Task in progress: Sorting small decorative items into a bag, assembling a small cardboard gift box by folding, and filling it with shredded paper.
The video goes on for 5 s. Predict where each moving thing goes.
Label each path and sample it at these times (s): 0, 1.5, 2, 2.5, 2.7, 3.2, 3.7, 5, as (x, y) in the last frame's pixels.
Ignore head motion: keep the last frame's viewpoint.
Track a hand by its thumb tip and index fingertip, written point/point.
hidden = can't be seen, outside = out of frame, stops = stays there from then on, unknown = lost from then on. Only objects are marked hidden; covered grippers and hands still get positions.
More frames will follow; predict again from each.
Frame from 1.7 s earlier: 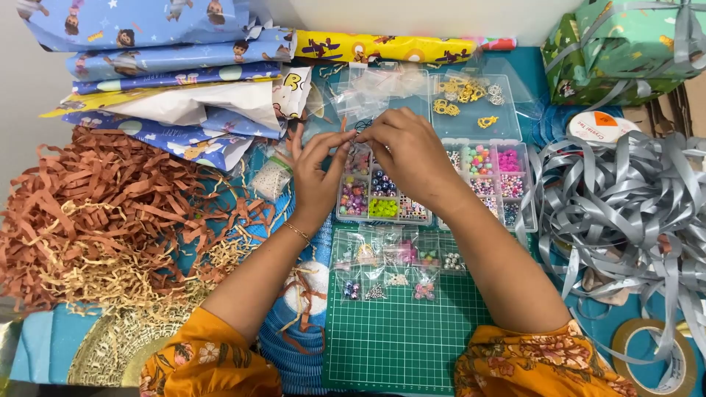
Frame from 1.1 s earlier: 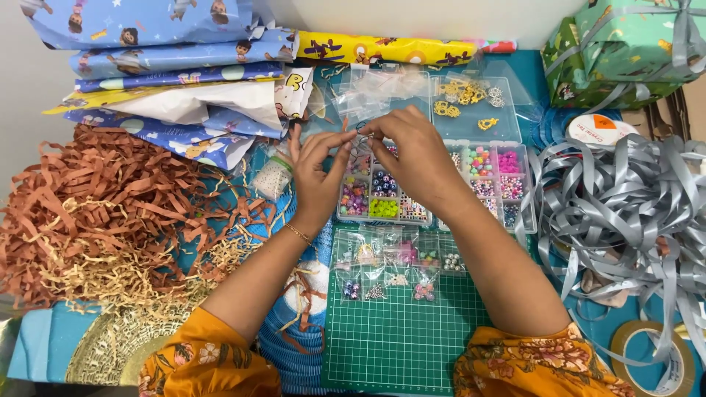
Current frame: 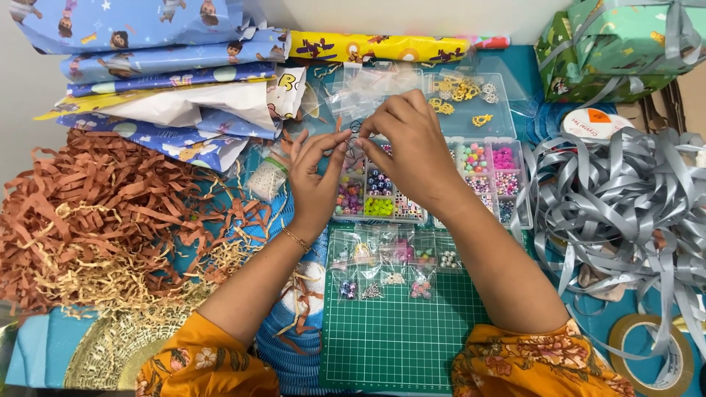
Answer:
small clear plastic bag: (354, 148) (354, 150) (354, 152) (351, 161) (349, 164) (354, 161) (356, 161) (355, 169)
left hand: (340, 141)/(349, 131) (345, 143)/(352, 128) (342, 142)/(352, 128) (342, 144)/(367, 144) (338, 147)/(364, 146) (344, 148)/(367, 138) (349, 156)/(369, 142) (348, 156)/(370, 153)
right hand: (362, 138)/(363, 138) (368, 150)/(362, 147) (367, 145)/(357, 129) (369, 147)/(358, 129) (368, 148)/(355, 129) (369, 149)/(362, 135) (369, 160)/(365, 147) (367, 164)/(373, 166)

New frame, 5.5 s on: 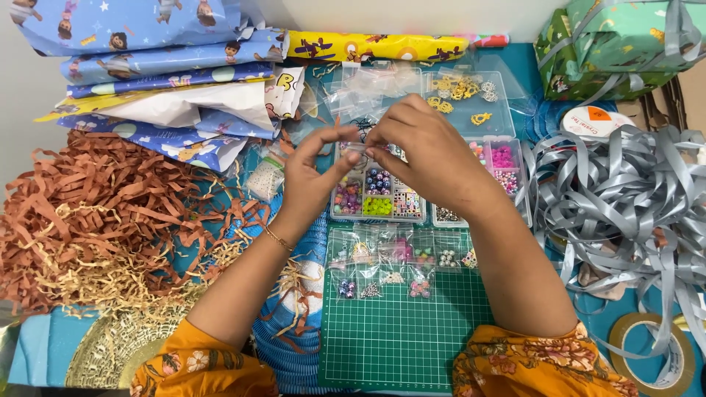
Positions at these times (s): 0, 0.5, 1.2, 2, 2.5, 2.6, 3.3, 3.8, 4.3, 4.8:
small clear plastic bag: (360, 154) (364, 160) (478, 224) (444, 290) stops
tangled bunch of silver ribbon: (616, 204) (616, 204) (616, 204) (616, 204) (616, 204) (616, 204) (616, 204) (616, 204) (616, 204) (641, 214)
left hand: (358, 152)/(355, 125) (362, 153)/(358, 157) (354, 150)/(349, 119) (312, 326)/(279, 288) (299, 311)/(264, 277) (303, 310)/(267, 275) (304, 313)/(272, 274) (308, 318)/(284, 275) (306, 320)/(274, 274) (306, 332)/(274, 276)
right hand: (373, 152)/(373, 150) (374, 157)/(379, 158) (483, 235)/(479, 233) (442, 334)/(438, 316) (458, 318)/(453, 306) (450, 319)/(445, 304) (463, 312)/(460, 292) (455, 311)/(451, 293) (455, 311)/(453, 295) (511, 280)/(512, 256)

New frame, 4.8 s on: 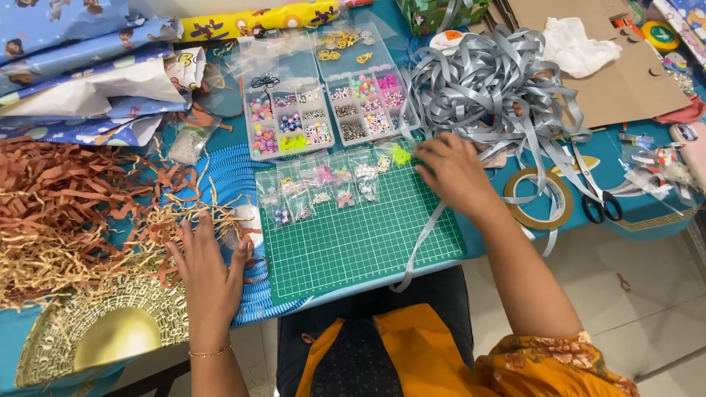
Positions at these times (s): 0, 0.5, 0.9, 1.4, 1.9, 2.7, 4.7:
brown cardboard folding box: (609, 82) (609, 82) (609, 82) (609, 82) (609, 82) (609, 82) (553, 161)
crumpled white tissue: (578, 47) (578, 47) (578, 47) (578, 47) (578, 47) (517, 14) hidden
left hand: (244, 244)/(207, 213) (243, 245)/(203, 210) (268, 255)/(248, 217) (293, 245)/(278, 202) (253, 243)/(244, 229) (227, 287)/(221, 254) (293, 267)/(301, 211)
right hand: (416, 171)/(413, 153) (451, 153)/(455, 133) (428, 198)/(432, 180) (548, 114)/(556, 93) (580, 128)/(580, 118) (504, 47)/(499, 42) (646, 289)/(663, 262)

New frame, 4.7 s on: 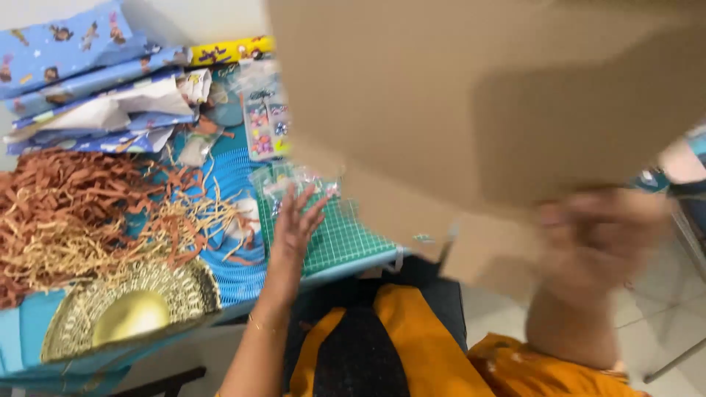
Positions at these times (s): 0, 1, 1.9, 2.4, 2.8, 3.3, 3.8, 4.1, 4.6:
brown cardboard folding box: (474, 121) (312, 196) (302, 193) stops
left hand: (289, 236)/(297, 196) (369, 279)/(363, 246) (373, 233)/(369, 203) (381, 229)/(381, 214) (376, 221)/(381, 218) (383, 228)/(388, 220) (381, 224)/(379, 223) (304, 240)/(303, 213) (293, 251)/(294, 245)
right hand: (570, 227)/(585, 207) (417, 277)/(410, 234) (394, 227)/(377, 195) (390, 233)/(386, 234) (391, 230)/(389, 234) (394, 224)/(392, 223) (396, 218)/(392, 217) (399, 233)/(391, 214) (347, 233)/(339, 231)

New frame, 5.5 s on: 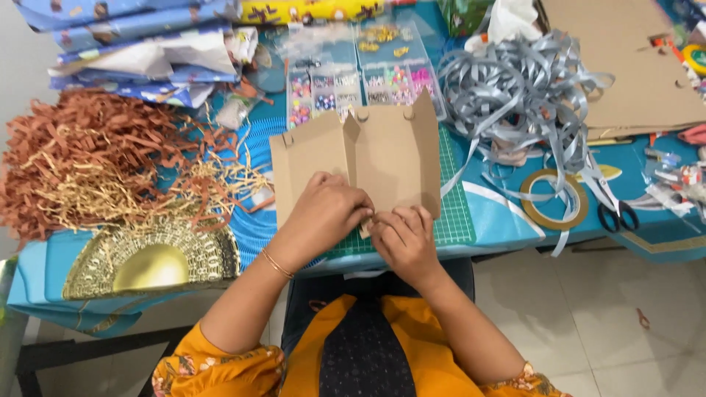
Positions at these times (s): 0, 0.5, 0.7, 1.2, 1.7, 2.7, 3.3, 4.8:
brown cardboard folding box: (355, 165) (356, 163) (358, 163) (362, 160) (357, 167) (358, 163) (373, 158) (401, 159)
left hand: (368, 210)/(366, 211) (367, 208)/(364, 208) (369, 207)/(366, 209) (380, 206)/(377, 201) (373, 240)/(366, 214) (368, 221)/(372, 217) (372, 229)/(378, 235) (388, 233)/(387, 229)
right hand: (374, 222)/(376, 228) (380, 219)/(378, 227) (382, 219)/(381, 229) (385, 218)/(382, 224) (385, 225)/(379, 209) (452, 138)/(452, 118) (489, 161)/(490, 109) (410, 259)/(404, 247)

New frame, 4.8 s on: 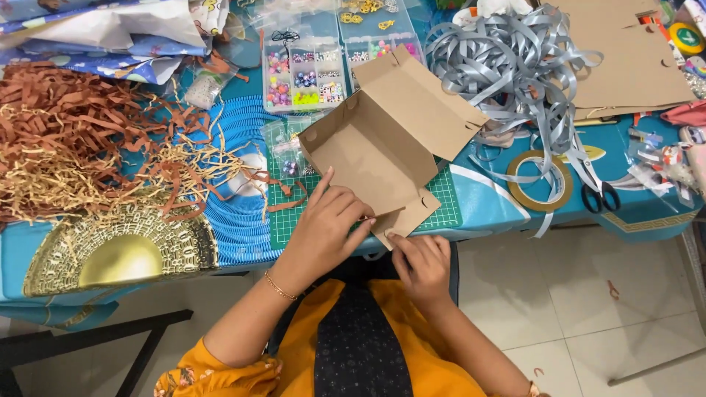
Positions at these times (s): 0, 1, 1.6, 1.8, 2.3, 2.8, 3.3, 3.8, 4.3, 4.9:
left hand: (374, 219)/(372, 216) (380, 218)/(381, 216) (383, 222)/(381, 214) (383, 228)/(382, 216) (389, 233)/(384, 215) (387, 217)/(384, 212) (424, 179)/(409, 168) (411, 176)/(407, 177) stops
right hand: (396, 244)/(390, 233) (404, 226)/(405, 219) (399, 224)/(409, 223) (402, 221)/(414, 222) (397, 221)/(409, 219) (406, 210)/(418, 208) (433, 184)/(423, 189) (425, 188)/(416, 190) stops

